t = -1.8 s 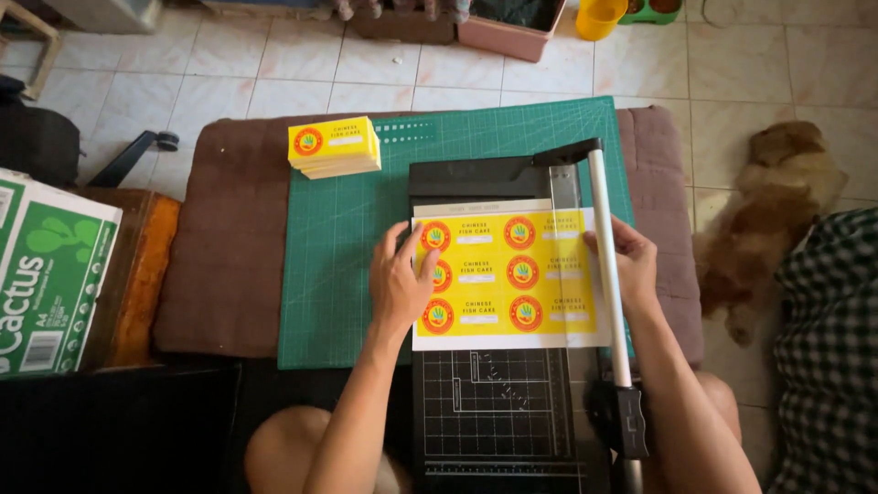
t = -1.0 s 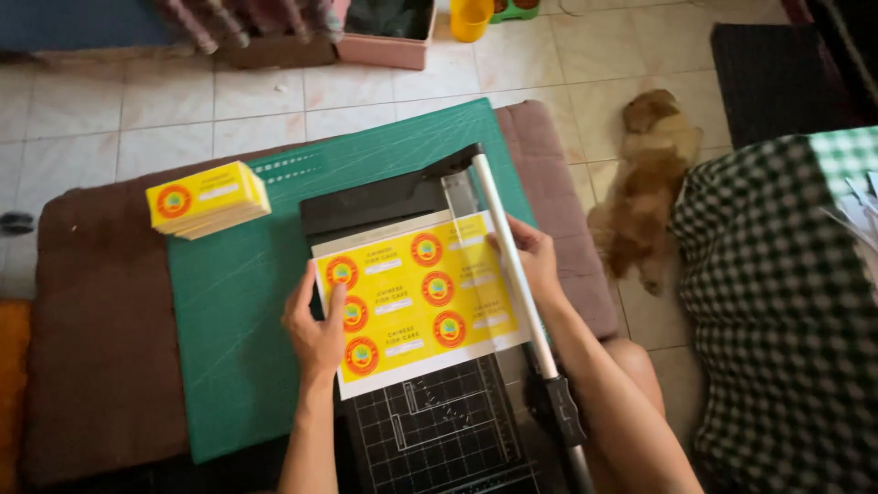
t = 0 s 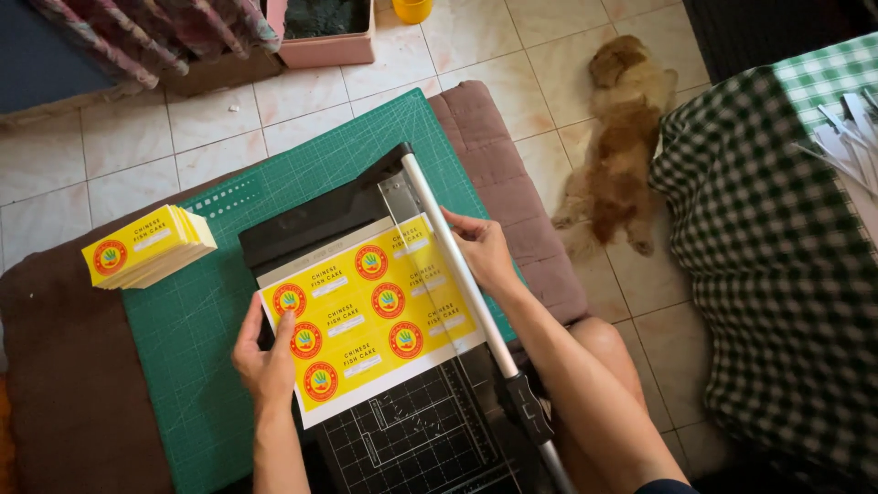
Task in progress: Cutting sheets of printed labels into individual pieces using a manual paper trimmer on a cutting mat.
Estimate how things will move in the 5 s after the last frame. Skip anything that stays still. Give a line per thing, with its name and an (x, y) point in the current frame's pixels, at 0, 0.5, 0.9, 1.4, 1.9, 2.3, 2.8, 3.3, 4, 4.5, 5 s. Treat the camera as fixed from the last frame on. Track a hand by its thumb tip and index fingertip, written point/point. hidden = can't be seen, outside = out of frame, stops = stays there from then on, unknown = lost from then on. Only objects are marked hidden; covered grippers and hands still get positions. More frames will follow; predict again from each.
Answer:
black sliding cutter head of the paper trimmer: (524, 408) (524, 408) (524, 408) (524, 408) (524, 408) (524, 408) (524, 408) (524, 408) (521, 401) (516, 394) (492, 338)
left hand: (296, 315)/(263, 296) (293, 314)/(264, 298) (295, 314)/(265, 296) (296, 314)/(265, 297) (300, 315)/(267, 298) (296, 315)/(264, 297) (307, 317)/(306, 291) (426, 280)/(337, 283) (422, 252)/(415, 247) (420, 246)/(352, 145) (423, 245)/(360, 171)
right hand: (437, 235)/(440, 210) (438, 236)/(437, 212) (439, 236)/(438, 212) (441, 236)/(438, 211) (473, 313)/(472, 288) (489, 322)/(487, 307) (488, 319)/(489, 304) (488, 321)/(486, 305) (507, 403)/(532, 366) (502, 394)/(532, 392) (478, 339)/(508, 338)

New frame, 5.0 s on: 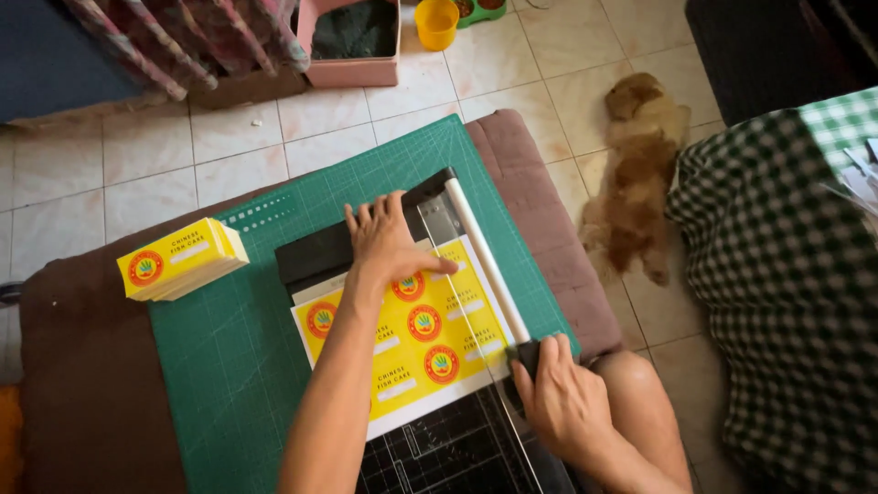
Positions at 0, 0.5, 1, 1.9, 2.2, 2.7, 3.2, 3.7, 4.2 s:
yellow printed label sheets: (403, 338) (405, 340) (398, 347) (404, 342) (406, 341) (404, 343) (249, 425) (335, 368) (358, 352)
black sliding cutter head of the paper trimmer: (530, 365) (466, 224) (447, 211) stops
white paper offcut strip: hidden hidden (536, 343) (856, 217) outside stops
left hand: (462, 268)/(399, 193) (431, 266)/(401, 198) (455, 282)/(386, 206) unknown
right hand: (514, 366)/(544, 365) (439, 215)/(465, 212) (490, 181)/(482, 206) (839, 261)/(850, 242) (757, 282)/(761, 262) (274, 441)/(261, 426) (303, 368)/(304, 347) (400, 360)/(405, 329) (407, 346)/(418, 322)

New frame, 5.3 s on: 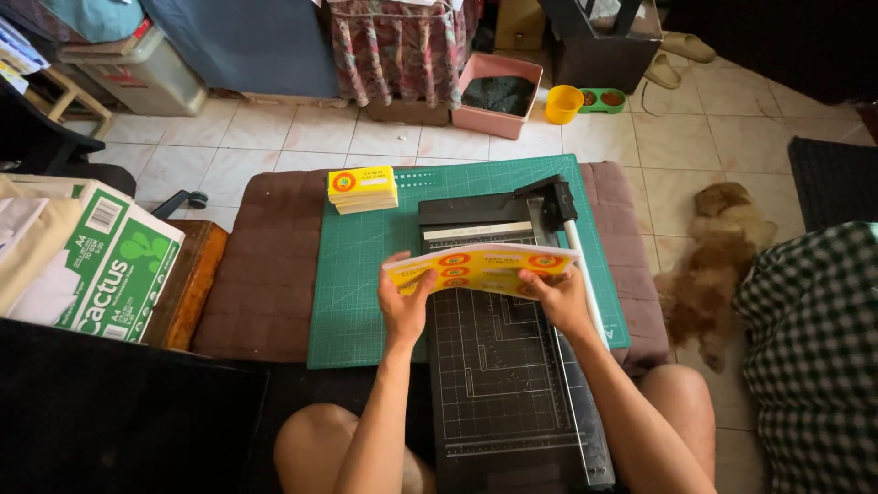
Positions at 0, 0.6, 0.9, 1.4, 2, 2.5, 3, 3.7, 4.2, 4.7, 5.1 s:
yellow printed label sheets: (480, 268) (478, 286) (469, 252) (475, 257) (445, 288) (450, 290) (469, 293) (487, 296) (499, 290) stops
black sliding cutter head of the paper trimmer: (560, 203) (560, 203) (560, 203) (560, 203) (561, 205) (602, 392) (605, 367) (606, 362) (604, 395) stops
left hand: (443, 266)/(422, 261) (449, 274)/(435, 293) (432, 257)/(423, 269) (443, 271)/(428, 276) (428, 289)/(408, 298) (421, 294)/(412, 294) (447, 297)/(425, 302) (465, 304)/(441, 307) (477, 293)/(453, 294) (485, 290)/(462, 293) (486, 288)/(466, 291)
right hand: (502, 275)/(514, 267) (495, 274)/(516, 287) (499, 253)/(512, 260) (500, 265)/(514, 275) (557, 214)/(563, 207) (605, 412)/(615, 394) (563, 373)/(583, 302) (567, 371)/(596, 297) (580, 303)/(598, 286) (567, 265)/(568, 270) (570, 264)/(568, 271)

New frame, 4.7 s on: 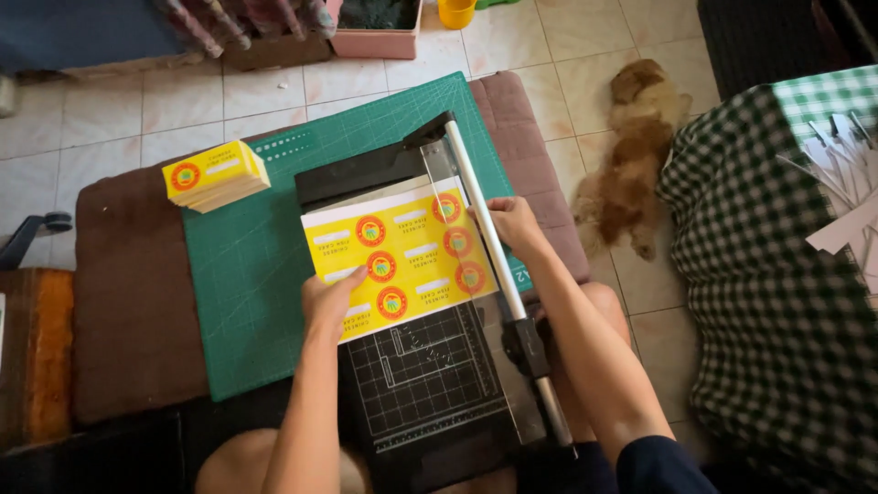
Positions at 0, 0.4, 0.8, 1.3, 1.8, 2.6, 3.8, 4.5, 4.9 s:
left hand: (379, 269)/(357, 277) (380, 267)/(361, 274) (381, 267)/(361, 274) (351, 265)/(327, 268) (347, 263)/(320, 239) (351, 246)/(328, 223) (346, 241)/(323, 222) (350, 242)/(326, 225) (408, 251)/(391, 209)
right hand: (469, 212)/(474, 216) (472, 210)/(473, 217) (470, 209)/(471, 214) (466, 213)/(472, 215) (466, 215)/(473, 220) (461, 214)/(468, 217) (368, 256)/(359, 224) (348, 398)/(340, 342) (349, 399)/(349, 341)

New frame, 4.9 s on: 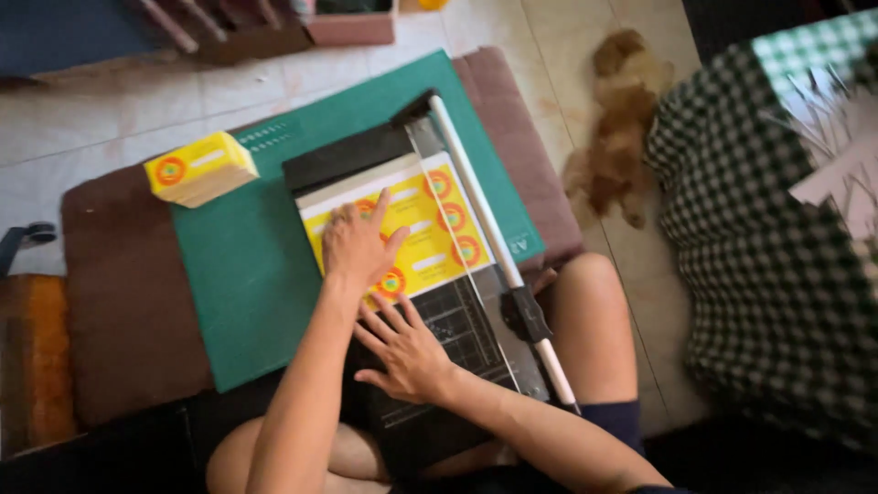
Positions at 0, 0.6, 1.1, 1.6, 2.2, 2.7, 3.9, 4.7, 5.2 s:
left hand: (402, 231)/(382, 190) (460, 220)/(396, 184) (460, 206)/(439, 176) (439, 182)/(413, 131) (422, 124)/(421, 95) (434, 185)/(419, 120) (338, 242)/(317, 223) (333, 240)/(317, 219) (331, 238)/(314, 218)
right hand: (354, 379)/(350, 323) (367, 373)/(353, 324) (368, 372)/(350, 323) (379, 362)/(362, 326) (398, 357)/(393, 344) (376, 331)/(354, 295) (412, 277)/(395, 240) (447, 191)/(456, 191) (440, 192)/(451, 191)

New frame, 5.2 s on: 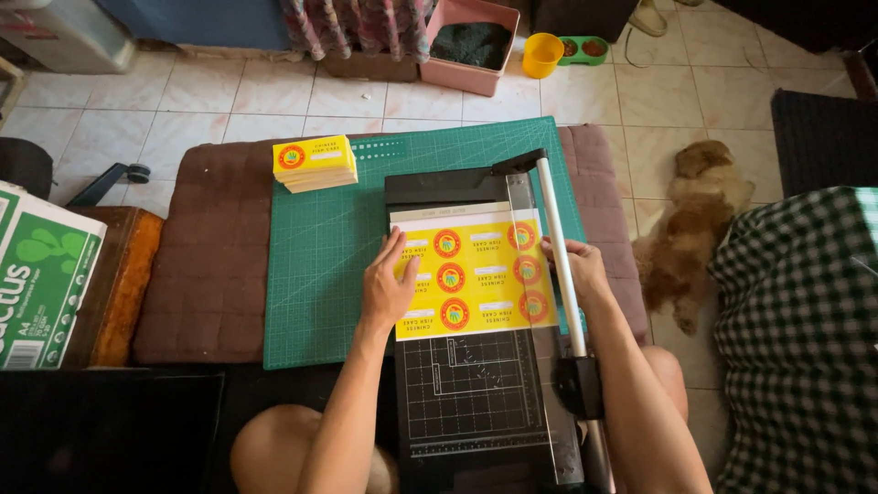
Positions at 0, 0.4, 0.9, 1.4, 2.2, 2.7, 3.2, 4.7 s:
left hand: (418, 255)/(405, 233) (420, 259)/(408, 233) (425, 256)/(411, 233) (425, 259)/(412, 236) (425, 258)/(412, 238) (424, 259)/(411, 238) (423, 257)/(410, 237) (523, 229)/(506, 141)
right hand: (531, 243)/(539, 245) (535, 243)/(542, 244) (546, 265)/(546, 263) (547, 282)/(546, 280) (550, 285)/(549, 283) (549, 285)/(550, 285) (546, 285)/(550, 283) (509, 306)/(516, 301)

